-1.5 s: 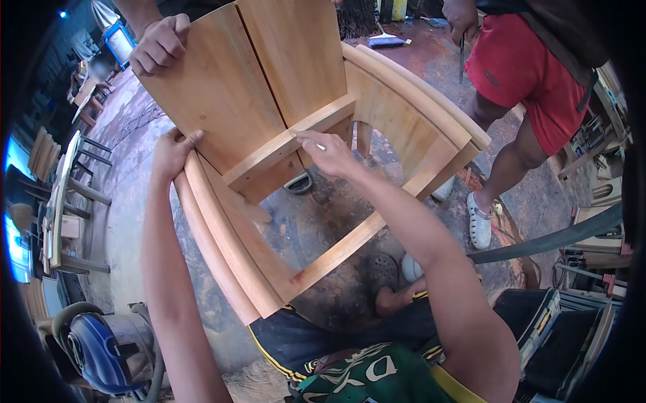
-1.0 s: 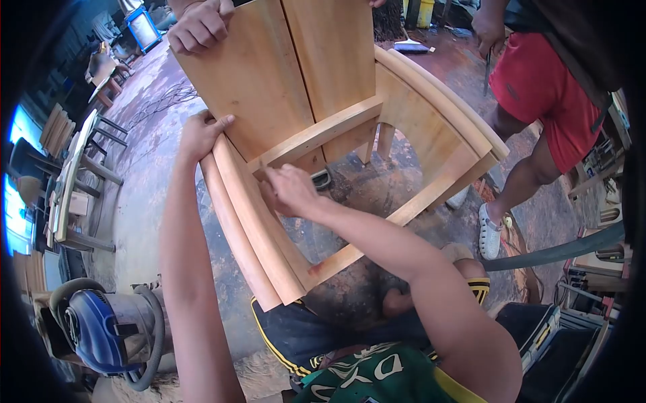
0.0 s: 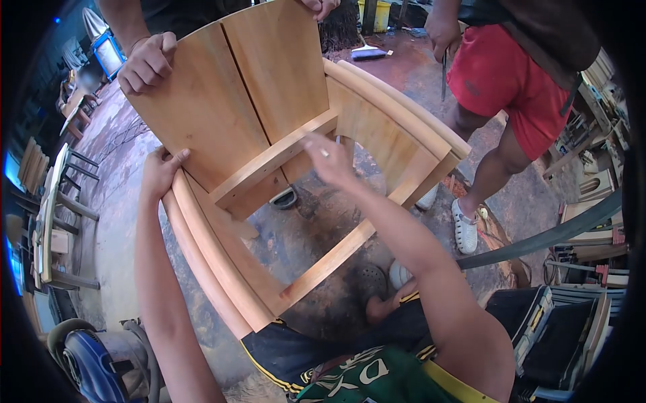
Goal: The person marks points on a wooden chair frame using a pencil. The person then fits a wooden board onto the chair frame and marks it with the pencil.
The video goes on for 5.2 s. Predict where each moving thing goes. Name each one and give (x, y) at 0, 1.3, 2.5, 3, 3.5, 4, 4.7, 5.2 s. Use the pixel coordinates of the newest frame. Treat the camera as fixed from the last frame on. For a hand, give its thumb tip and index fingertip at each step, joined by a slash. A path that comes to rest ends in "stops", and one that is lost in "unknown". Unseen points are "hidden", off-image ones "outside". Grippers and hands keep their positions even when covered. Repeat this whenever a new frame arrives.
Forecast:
light wooden pencil: (317, 145) (291, 201) (256, 191) (292, 273) (369, 310) (294, 246) (271, 213) (277, 204)
right hand: (308, 144)/(306, 135) (287, 208)/(289, 199) (253, 200)/(249, 186) (291, 282)/(284, 272) (373, 296)/(364, 308) (281, 237)/(280, 241) (257, 199)/(258, 196) (262, 192)/(262, 189)

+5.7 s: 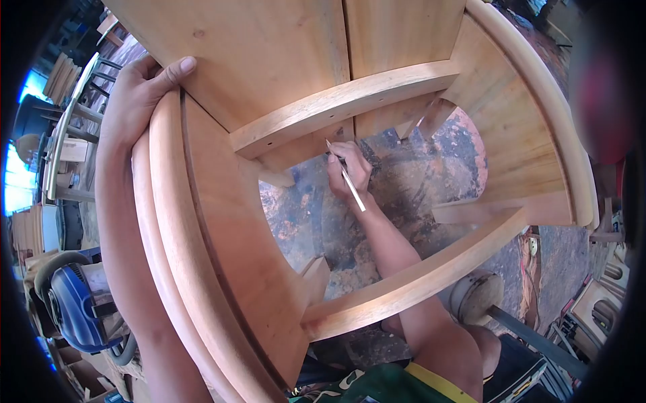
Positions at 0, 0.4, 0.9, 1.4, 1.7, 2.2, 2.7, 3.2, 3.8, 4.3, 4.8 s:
light wooden pencil: (346, 176) (349, 174) (355, 173) (370, 208) (353, 216) (321, 231) (293, 194) (294, 190) (303, 193) (322, 263) (404, 374)
right hand: (334, 153)/(334, 146) (335, 152)/(335, 145) (342, 150)/(343, 144) (350, 182)/(350, 181) (342, 283)/(341, 270) (307, 210)/(313, 204) (278, 177)/(281, 171) (278, 170)/(277, 161) (290, 177)/(289, 168) (328, 262)/(325, 249) outside/(409, 388)

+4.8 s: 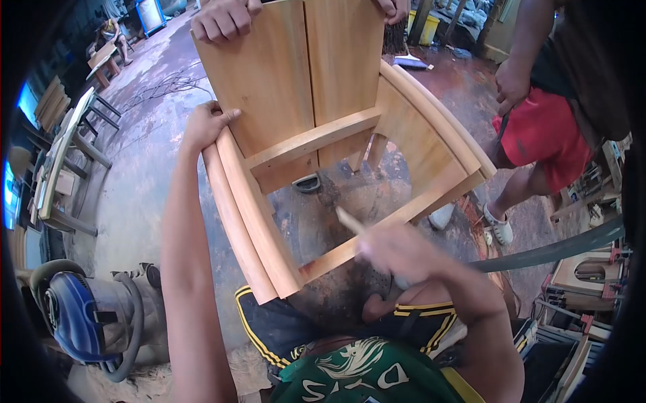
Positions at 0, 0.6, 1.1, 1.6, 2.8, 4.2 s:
light wooden pencil: (358, 228) (306, 179) (297, 164) (297, 165) (312, 151) (307, 161)
right hand: (359, 248)/(370, 255) (310, 193)/(310, 191) (296, 172)/(291, 159) (296, 173)/(292, 160) (309, 155)/(307, 142) (298, 163)/(295, 150)

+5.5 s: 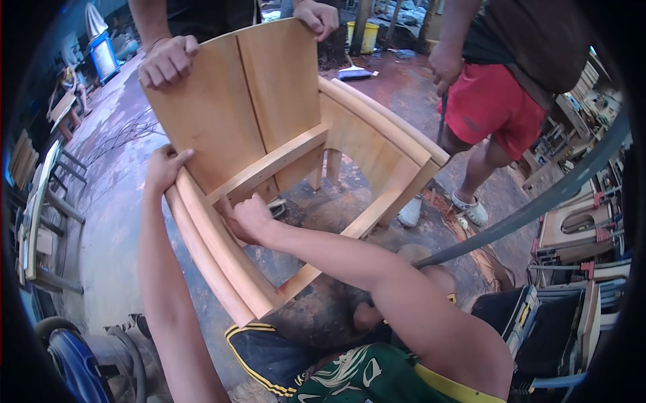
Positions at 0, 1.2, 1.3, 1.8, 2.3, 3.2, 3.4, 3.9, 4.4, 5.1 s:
light wooden pencil: (228, 205) (294, 176) (303, 163) (306, 164) (327, 233) (328, 225) (326, 224) (326, 226) (325, 227) (358, 296)
left hand: (191, 152)/(181, 150) (191, 152)/(180, 150) (191, 152)/(181, 149) (189, 153)/(182, 149) (190, 155)/(179, 151) (191, 151)/(179, 149) (190, 153)/(171, 149) (204, 198)/(155, 193) (204, 197)/(168, 192) (207, 195)/(175, 193)
right hand: (234, 222)/(233, 205) (291, 174)/(290, 168) (297, 162)/(297, 155) (298, 166)/(298, 159) (320, 238)/(317, 228) (322, 226)/(321, 220) (322, 226)/(322, 222) (321, 226)/(319, 221) (324, 230)/(324, 217) (351, 293)/(347, 294)

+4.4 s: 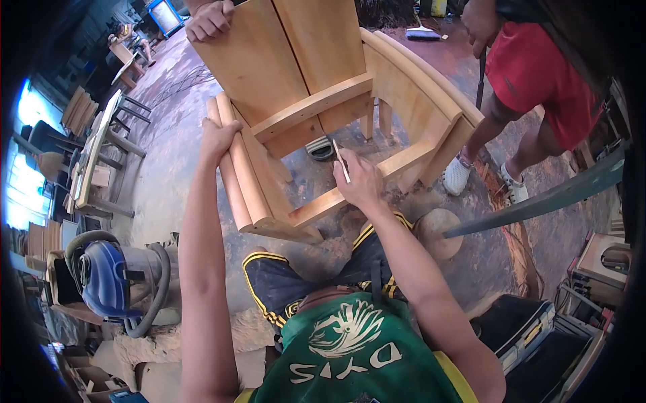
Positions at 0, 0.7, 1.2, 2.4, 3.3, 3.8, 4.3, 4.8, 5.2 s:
light wooden pencil: (342, 162) (353, 232) (323, 167) (303, 159) (300, 159) (299, 158) (352, 237) (339, 228) (336, 230)
right hand: (340, 164)/(343, 153) (346, 227)/(342, 227) (300, 176)/(303, 180) (283, 171)/(284, 174) (281, 173)/(282, 177) (281, 172)/(281, 176) (337, 229)/(335, 230) (328, 223)/(324, 226) (325, 226)/(323, 232)

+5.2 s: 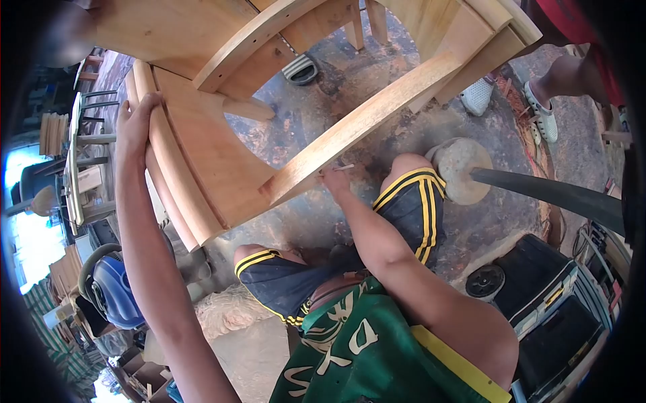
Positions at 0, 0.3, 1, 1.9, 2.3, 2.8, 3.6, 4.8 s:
light wooden pencil: (336, 170) (341, 166) (340, 170) (337, 173) (341, 166) (331, 173) (335, 171) (344, 202)
left hand: (159, 96)/(133, 101) (158, 95)/(132, 101) (159, 97)/(137, 102) (161, 94)/(147, 98) (168, 99)/(151, 108) (163, 94)/(153, 103) (159, 94)/(152, 102) (159, 95)/(139, 101)
right hand: (322, 169)/(321, 175) (325, 165)/(321, 171) (325, 170)/(321, 175) (306, 178)/(312, 177) (309, 176)/(305, 175) (299, 176)/(304, 178) (305, 177)/(309, 179) (318, 208)/(321, 212)

